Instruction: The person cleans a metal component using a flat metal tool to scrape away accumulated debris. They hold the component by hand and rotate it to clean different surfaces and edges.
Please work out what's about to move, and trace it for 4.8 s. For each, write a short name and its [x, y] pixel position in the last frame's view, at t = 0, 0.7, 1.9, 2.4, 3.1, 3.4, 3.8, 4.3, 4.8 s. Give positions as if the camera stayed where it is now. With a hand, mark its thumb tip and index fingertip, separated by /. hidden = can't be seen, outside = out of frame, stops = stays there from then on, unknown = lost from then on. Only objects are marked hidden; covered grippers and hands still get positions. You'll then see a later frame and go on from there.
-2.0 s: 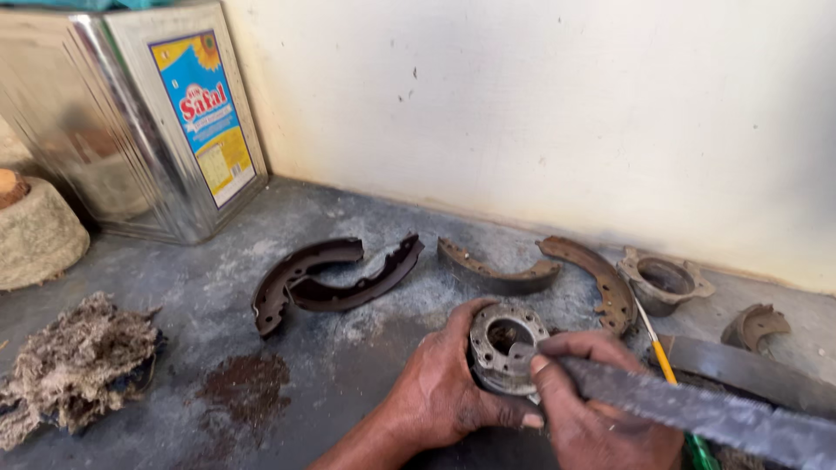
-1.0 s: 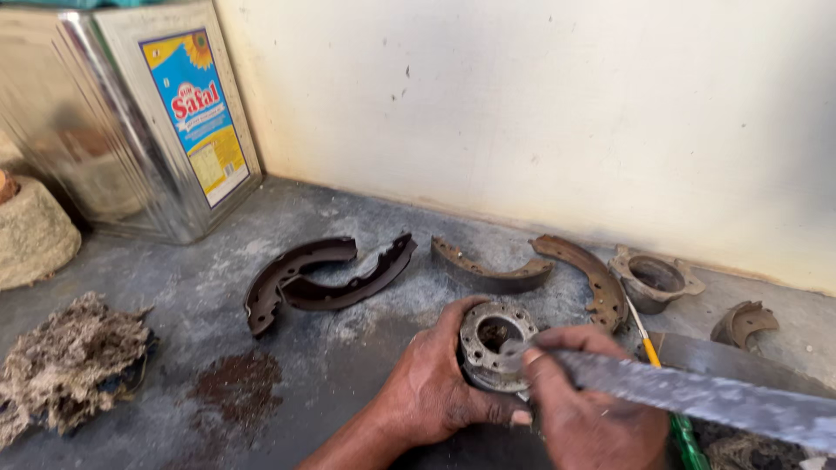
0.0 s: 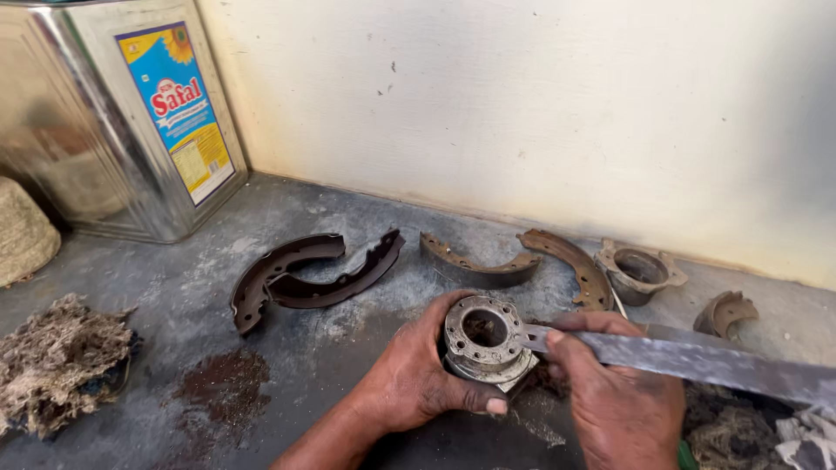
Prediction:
gray metal cylinder housing with bolt holes: [487, 342] [481, 338] [474, 353] stops
flat metal hacksaw blade: [679, 360] [685, 379] [686, 377] [684, 377] [682, 379] [677, 371] [676, 372] [670, 371] [669, 373]
left hand: [509, 407]/[472, 297] [516, 390]/[456, 294] [486, 374]/[469, 300] [486, 372]/[468, 300] [487, 378]/[469, 301] [483, 375]/[470, 297] [488, 378]/[471, 300] [482, 371]/[468, 298] [486, 378]/[467, 302]
right hand: [555, 331]/[555, 331] [536, 330]/[543, 332] [558, 331]/[558, 323] [557, 332]/[556, 325] [550, 334]/[550, 329] [539, 331]/[541, 333] [532, 328]/[534, 330] [529, 333]/[531, 334] [529, 336]/[529, 336]

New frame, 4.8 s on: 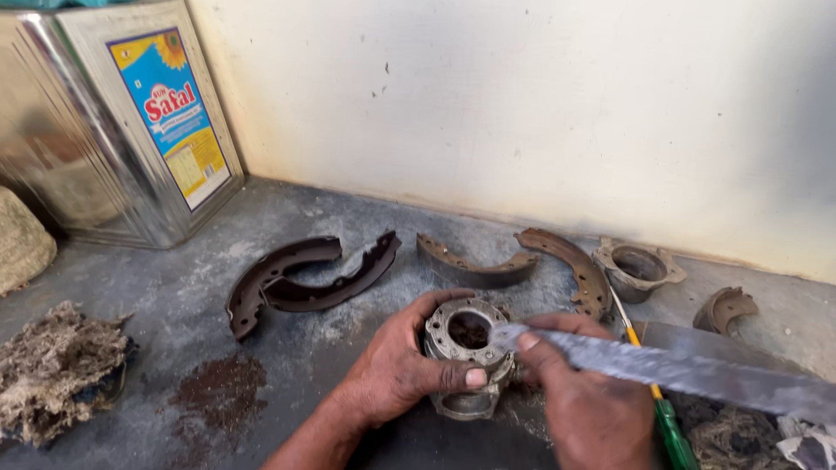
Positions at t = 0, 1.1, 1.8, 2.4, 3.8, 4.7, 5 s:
flat metal hacksaw blade: [666, 369] [658, 371] [655, 381] [655, 376] [674, 370] [690, 372] [681, 368]
left hand: [483, 378]/[463, 301] [483, 374]/[465, 295] [476, 369]/[463, 298] [481, 380]/[468, 299] [475, 374]/[461, 297] [482, 367]/[438, 272] [467, 383]/[448, 275]
right hand: [526, 334]/[526, 335] [523, 341]/[527, 336] [513, 347]/[513, 336] [524, 350]/[522, 343] [532, 329]/[532, 326] [561, 328]/[559, 319] [547, 331]/[543, 320]

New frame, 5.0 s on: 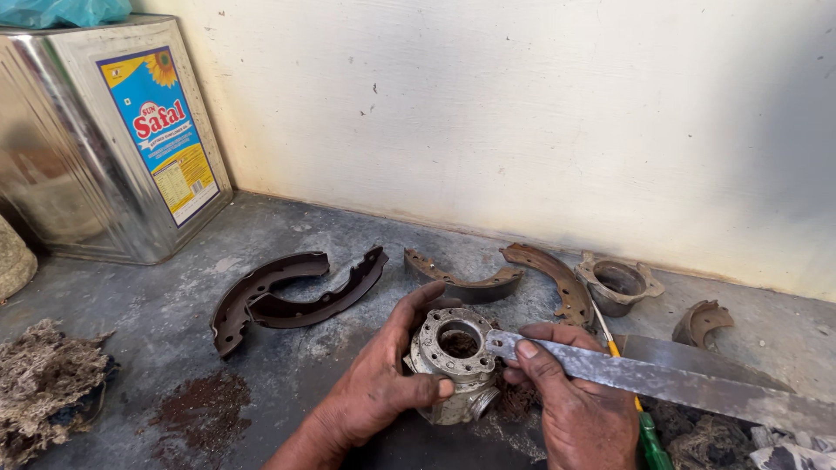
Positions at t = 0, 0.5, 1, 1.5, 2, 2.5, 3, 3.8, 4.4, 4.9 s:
gray metal cylinder housing with bolt holes: [455, 362] [455, 360] [452, 357] [444, 351] [445, 350] [444, 348] [447, 350] [450, 351] [455, 338] [451, 352]
flat metal hacksaw blade: [661, 381] [659, 384] [661, 382] [653, 384] [653, 381] [652, 379] [651, 386] [649, 384] [648, 371] [647, 379]
left hand: [454, 399]/[436, 291] [477, 384]/[443, 301] [472, 380]/[439, 300] [467, 372]/[432, 295] [466, 371]/[433, 294] [467, 367]/[432, 293] [470, 372]/[432, 295] [469, 374]/[433, 298] [477, 362]/[442, 285] [465, 373]/[438, 302]

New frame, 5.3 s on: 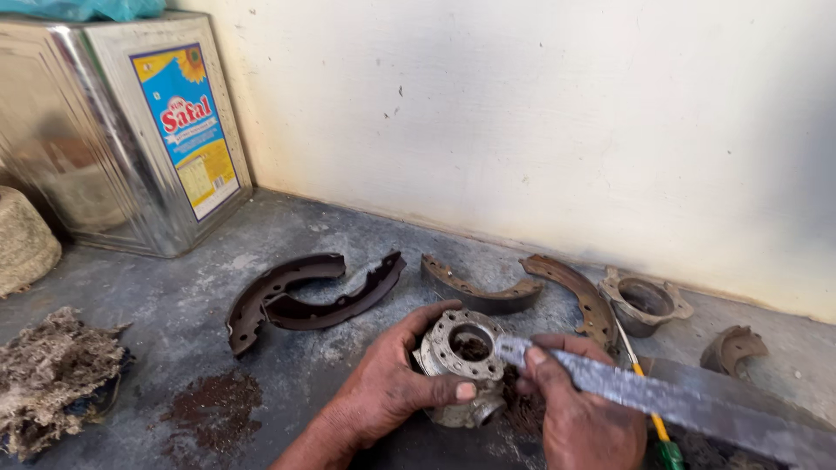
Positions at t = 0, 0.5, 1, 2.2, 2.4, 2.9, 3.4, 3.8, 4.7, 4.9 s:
flat metal hacksaw blade: [666, 401] [671, 411] [671, 413] [675, 408] [664, 407] [667, 417] [673, 422] [684, 429] [674, 417] [674, 418]
left hand: [475, 385]/[456, 310] [501, 407]/[444, 302] [484, 398]/[451, 309] [485, 412]/[460, 319] stops
right hand: [542, 350]/[535, 351] [541, 351]/[537, 352] [552, 352]/[549, 352] [556, 347]/[551, 346] [544, 357]/[538, 360] [537, 355]/[531, 346] [554, 363]/[550, 358] [553, 375]/[553, 372] [539, 356]/[544, 349] [540, 355]/[541, 353]

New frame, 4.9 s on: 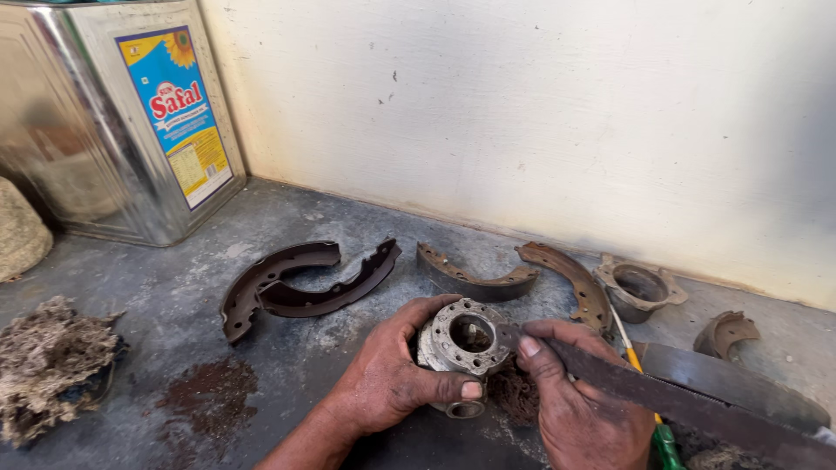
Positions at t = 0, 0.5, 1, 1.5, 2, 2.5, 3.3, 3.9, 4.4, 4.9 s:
right hand: [534, 339]/[535, 338] [533, 341]/[536, 334] [529, 347]/[526, 338] [535, 343]/[538, 335] [543, 349]/[540, 341] [543, 341]/[542, 334] [544, 347]/[542, 343] [539, 356]/[534, 349] [543, 348]/[540, 348] [542, 339]/[540, 338]

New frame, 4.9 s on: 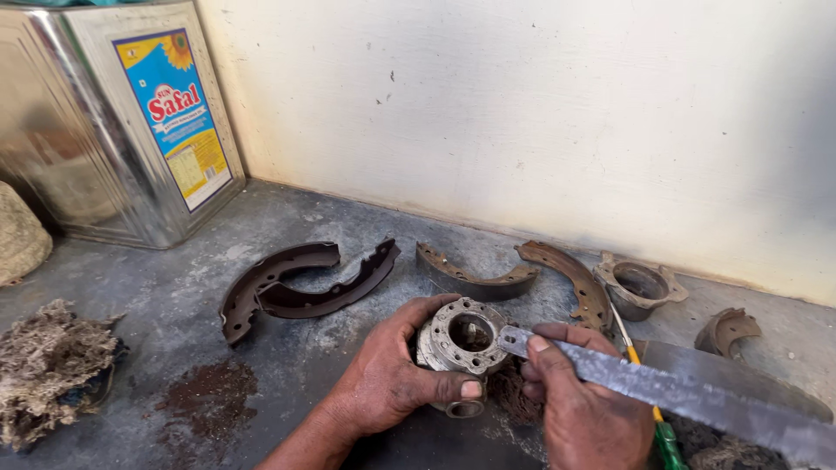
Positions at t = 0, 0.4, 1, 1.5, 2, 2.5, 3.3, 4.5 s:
flat metal hacksaw blade: [666, 389] [667, 382] [656, 392] [663, 381] [637, 382] [668, 395] [700, 397] [685, 405]
left hand: [477, 389]/[455, 304] [477, 389]/[453, 304] [480, 392]/[455, 304] [477, 386]/[450, 298] [484, 399]/[453, 292] [505, 420]/[449, 288] [484, 388]/[456, 300] [481, 387]/[454, 298]
right hand: [541, 336]/[539, 335] [536, 341]/[531, 341] [513, 341]/[513, 345] [532, 350]/[531, 342] [506, 344]/[507, 335] [511, 344]/[513, 335] [548, 337]/[546, 329] [541, 346]/[536, 340]

